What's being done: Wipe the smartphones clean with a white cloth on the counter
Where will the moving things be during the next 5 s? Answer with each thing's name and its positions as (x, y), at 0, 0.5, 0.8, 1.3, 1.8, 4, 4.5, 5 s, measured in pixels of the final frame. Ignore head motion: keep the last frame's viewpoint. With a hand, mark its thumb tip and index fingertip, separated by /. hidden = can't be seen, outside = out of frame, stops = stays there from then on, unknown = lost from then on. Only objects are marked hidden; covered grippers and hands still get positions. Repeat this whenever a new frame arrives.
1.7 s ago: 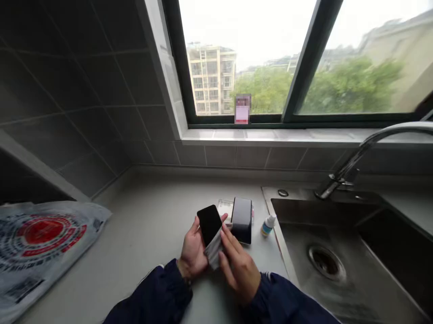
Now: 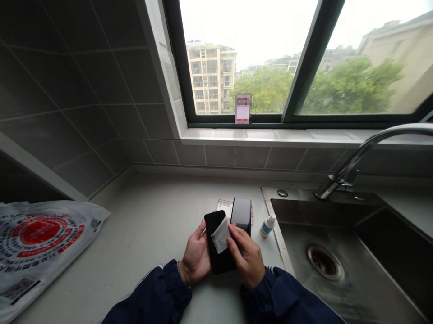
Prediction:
pink smartphone: (219, 242) (213, 235) (211, 232) (213, 237) (218, 244) (215, 231) (205, 226) (215, 235)
white cloth: (221, 235) (217, 241) (219, 246) (220, 236) (222, 234) (226, 256) (235, 235) (212, 244)
left hand: (208, 221)/(229, 220) (201, 217)/(224, 217) (198, 216)/(219, 211) (203, 219)/(224, 215) (208, 222)/(229, 219) (198, 217)/(224, 217) (193, 214)/(212, 210) (206, 220)/(227, 223)
right hand: (230, 239)/(227, 225) (229, 245)/(222, 232) (230, 247)/(223, 236) (229, 249)/(222, 231) (232, 244)/(227, 225) (225, 243)/(217, 250) (241, 234)/(233, 228) (211, 275)/(204, 246)

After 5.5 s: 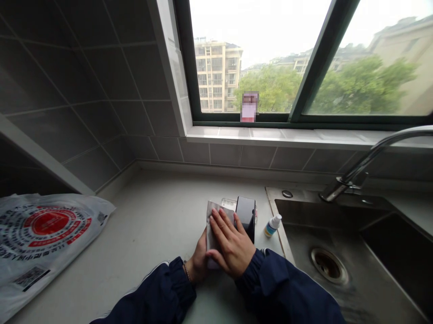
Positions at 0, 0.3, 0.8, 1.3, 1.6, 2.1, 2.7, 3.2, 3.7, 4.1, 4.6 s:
white cloth: (216, 225) (217, 224) (215, 240) (215, 241) (218, 237) (216, 241) (218, 239) (219, 237) (222, 234) (218, 238) (216, 240)
left hand: (212, 225)/(218, 214) (208, 219)/(225, 219) (205, 216)/(229, 223) (205, 216)/(229, 225) (205, 216)/(229, 224) (208, 217)/(229, 225) (211, 218)/(232, 225) (213, 220)/(235, 226) (216, 223)/(236, 226) (220, 225)/(238, 228) (219, 222)/(240, 234)
right hand: (208, 249)/(210, 217) (208, 258)/(210, 225) (213, 279)/(209, 250) (216, 271)/(208, 249) (219, 265)/(212, 245) (220, 273)/(208, 248) (214, 274)/(215, 239) (214, 274)/(216, 239) (215, 266)/(220, 233) (213, 269)/(216, 236) (216, 268)/(213, 240)

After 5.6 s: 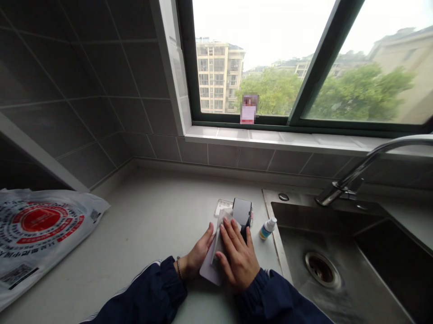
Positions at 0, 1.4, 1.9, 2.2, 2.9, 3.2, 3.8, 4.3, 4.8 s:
pink smartphone: (216, 253) (217, 253) (217, 241) (217, 251) (217, 252) (217, 254) (213, 241) (217, 258) (219, 245)
white cloth: (221, 231) (219, 232) (207, 248) (218, 234) (218, 236) (221, 232) (216, 248) (223, 231) (206, 256)
left hand: (214, 223)/(235, 228) (213, 226)/(234, 228) (206, 219)/(234, 231) (212, 226)/(233, 227) (211, 222)/(234, 228) (209, 224)/(233, 228) (203, 217)/(230, 226) (213, 228)/(236, 230) (208, 221)/(235, 238)
right hand: (221, 251)/(221, 227) (220, 254)/(219, 229) (207, 279)/(204, 248) (216, 259)/(217, 231) (216, 260)/(217, 231) (217, 258)/(219, 229) (221, 261)/(214, 243) (219, 257)/(225, 226) (205, 284)/(204, 250)

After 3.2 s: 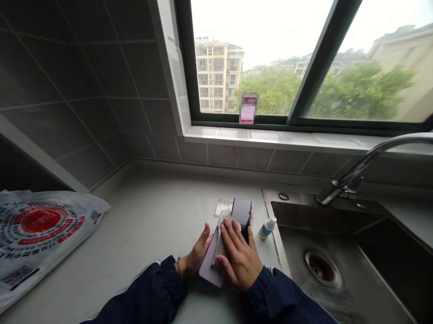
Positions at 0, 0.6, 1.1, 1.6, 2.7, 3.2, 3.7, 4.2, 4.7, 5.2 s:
pink smartphone: (217, 254) (213, 241) (217, 258) (219, 245) (215, 236) (210, 232) (204, 223) (203, 215) (210, 216) (211, 210)
white cloth: (221, 232) (216, 248) (223, 231) (206, 256) (206, 248) (213, 240) (213, 254) (212, 257) (211, 260) (210, 261)
left hand: (209, 224)/(233, 228) (203, 217)/(230, 225) (213, 228)/(236, 230) (208, 221)/(235, 238) (201, 220)/(231, 226) (196, 216)/(223, 222) (196, 212)/(213, 214) (202, 212)/(206, 208) (213, 224)/(207, 204) (209, 214)/(210, 207)
right hand: (217, 258)/(219, 229) (221, 261)/(214, 243) (219, 257)/(224, 226) (206, 284)/(204, 250) (205, 269)/(202, 260) (219, 260)/(210, 251) (222, 265)/(214, 261) (223, 263)/(215, 260) (221, 266)/(213, 263) (220, 268)/(212, 264)

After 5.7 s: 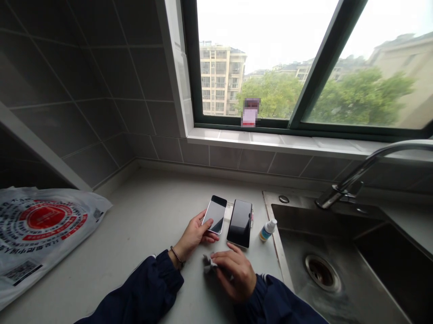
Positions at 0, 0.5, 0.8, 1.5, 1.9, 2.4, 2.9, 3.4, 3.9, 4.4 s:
white cloth: (210, 263) (209, 263) (208, 265) (212, 266) (219, 268) (238, 255) (247, 257) (250, 249) (249, 250) (239, 253)
left hand: (215, 219)/(213, 210) (217, 224)/(213, 212) (216, 224)/(210, 210) (216, 224)/(211, 210) (216, 224)/(212, 211) (218, 228)/(218, 220) (226, 237)/(227, 232) (226, 240)/(229, 236) (225, 240)/(226, 230) (228, 248)/(232, 234)
right hand: (220, 268)/(213, 265) (219, 270)/(211, 265) (218, 269)/(211, 265) (219, 271)/(219, 273) (223, 270)/(230, 277) (234, 250)/(230, 243) (241, 242)/(245, 229) (243, 239)/(245, 233) (242, 238)/(244, 234) (236, 239)/(234, 238)

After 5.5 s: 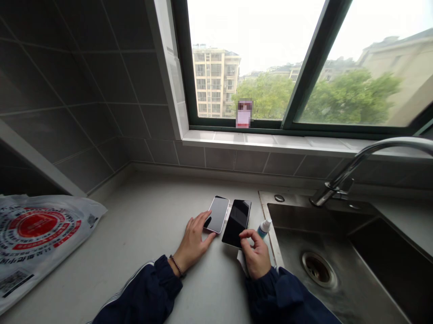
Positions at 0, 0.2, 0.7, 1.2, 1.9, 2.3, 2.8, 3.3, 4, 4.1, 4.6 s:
white cloth: (242, 260) (241, 261) (236, 272) (233, 268) (244, 247) (245, 244) (242, 248) (241, 246) (241, 245) (240, 244) (240, 249)
large black smartphone: (236, 223) (235, 222) (220, 232) (214, 235) (217, 244) (221, 251) (220, 250) (218, 247) stops
left hand: (214, 232)/(213, 211) (213, 229)/(214, 214) (202, 219)/(223, 219) (205, 221)/(226, 228) (209, 224)/(234, 237) (212, 229)/(239, 249) (212, 231)/(236, 253) (210, 228)/(235, 242) (211, 232)/(235, 251) (210, 230)/(234, 245) (210, 230)/(235, 245)
right hand: (242, 235)/(241, 238) (241, 235)/(241, 238) (232, 247)/(231, 251) (228, 244)/(226, 247) (247, 234)/(246, 228) (246, 235)/(244, 232) (244, 236)/(244, 228) (242, 235)/(242, 229) (242, 235)/(247, 241) stops

